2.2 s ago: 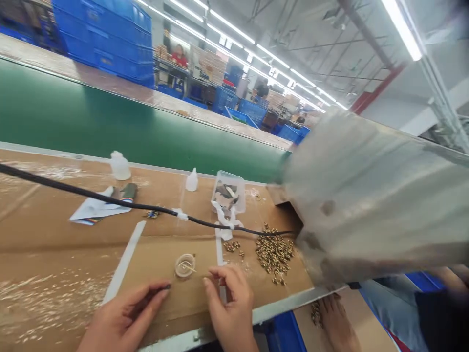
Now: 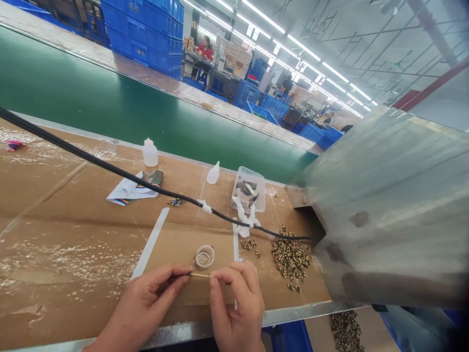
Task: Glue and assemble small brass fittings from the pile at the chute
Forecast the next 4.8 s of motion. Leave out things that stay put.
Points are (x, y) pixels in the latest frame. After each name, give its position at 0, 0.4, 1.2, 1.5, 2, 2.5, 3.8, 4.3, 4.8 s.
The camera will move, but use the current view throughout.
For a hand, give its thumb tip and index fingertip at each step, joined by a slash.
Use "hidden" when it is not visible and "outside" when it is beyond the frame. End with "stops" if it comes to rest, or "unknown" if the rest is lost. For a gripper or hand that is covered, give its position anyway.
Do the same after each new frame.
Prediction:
wooden toothpick: (202, 275) (208, 267) (211, 260) (202, 272) (199, 274) (198, 277) (209, 260) stops
small blue part: (188, 274) (191, 272) (189, 271) (186, 270) (185, 272) (184, 273) hidden (194, 283) (196, 289)
small brass fitting: hidden hidden hidden hidden hidden hidden (260, 251) (257, 249) (249, 268)
right hand: (219, 280)/(212, 283) (227, 270)/(220, 273) (225, 262)/(219, 265) (225, 274)/(218, 280) (218, 278)/(210, 281) (217, 280)/(210, 282) (265, 257)/(260, 255) (264, 256)/(256, 252) (251, 271)/(245, 271)

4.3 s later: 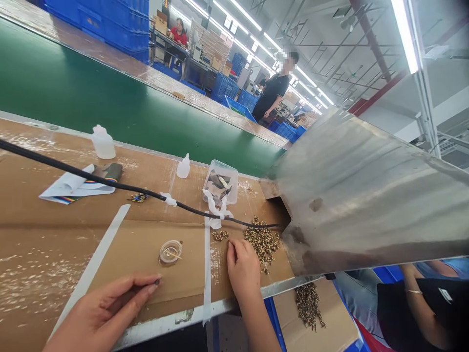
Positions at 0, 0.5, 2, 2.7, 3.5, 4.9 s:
small blue part: (158, 282) (159, 288) (159, 294) (163, 304) (162, 309) (160, 311)
small brass fitting: (229, 241) (217, 259) (165, 291) (168, 301) (166, 306) (164, 307)
left hand: (155, 292)/(157, 282) (154, 295)/(160, 290) (152, 299)/(164, 294) (154, 309)/(166, 310) (155, 306)/(159, 321) (155, 307)/(160, 324)
right hand: (234, 246)/(228, 244) (219, 262)/(214, 262) (169, 292)/(166, 298) (174, 301)/(169, 311) (170, 309)/(163, 317) (168, 308)/(159, 318)

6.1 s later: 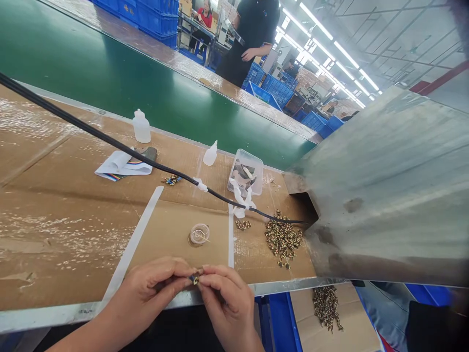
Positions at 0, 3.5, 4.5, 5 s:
small blue part: (193, 278) (167, 193) stops
small brass fitting: (196, 281) (173, 191) stops
right hand: (203, 285)/(196, 282) (260, 239)/(257, 236) unknown

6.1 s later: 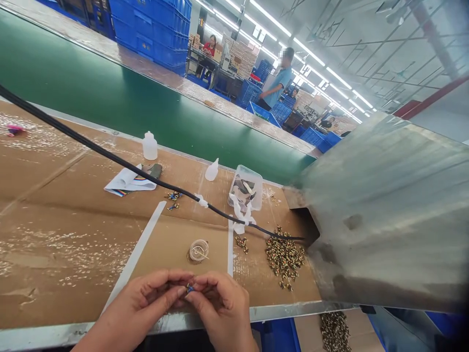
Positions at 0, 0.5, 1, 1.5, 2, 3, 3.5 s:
wooden toothpick: (202, 255) (202, 255) (201, 254) (203, 253) (201, 260) (192, 269) (203, 254)
small blue part: (189, 288) (185, 284) (182, 270) (181, 264) stops
left hand: (185, 289)/(194, 281) (182, 287)/(188, 283) (180, 275)/(182, 271) (181, 269)/(183, 263) (180, 268)/(180, 265) (181, 274)/(184, 267) (181, 272)/(181, 265)
right hand: (190, 295)/(190, 286) (203, 281)/(200, 282) (210, 260)/(205, 256) (210, 256)/(206, 254) (222, 257)/(215, 265) (211, 271)/(203, 273) (212, 256)/(206, 257)

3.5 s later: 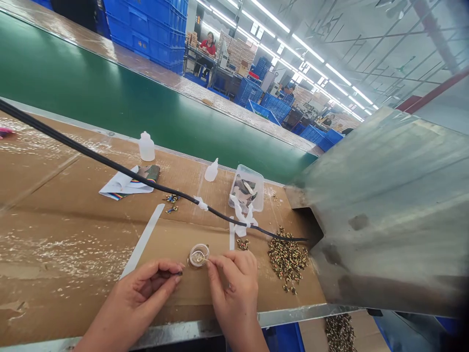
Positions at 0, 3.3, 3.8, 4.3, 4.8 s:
small blue part: (180, 273) (186, 281) (187, 288) (190, 293) (190, 294)
small brass fitting: hidden (253, 258) (212, 286) (196, 293) (196, 294)
left hand: (181, 280)/(180, 272) (184, 294)/(185, 286) (184, 296)/(187, 287) (185, 297)/(191, 295) (186, 298)/(192, 297)
right hand: (213, 262)/(207, 263) (254, 261)/(251, 264) (212, 288)/(212, 285) (200, 290)/(197, 294) (202, 290)/(199, 298)

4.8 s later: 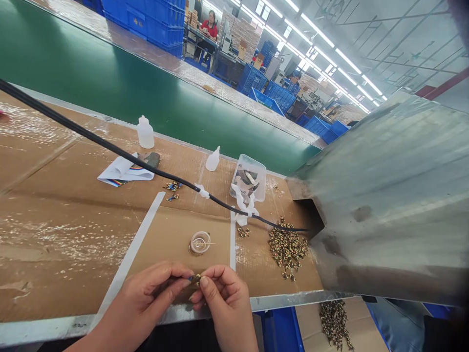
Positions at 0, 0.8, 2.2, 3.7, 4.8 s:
small blue part: (191, 279) (194, 286) (192, 291) stops
left hand: (187, 282)/(193, 281) (186, 288)/(195, 288) (188, 286)/(188, 302) stops
right hand: (203, 275)/(200, 282) (201, 284)/(198, 293) (199, 290)/(192, 300) (200, 290)/(194, 300) (202, 289)/(196, 298)

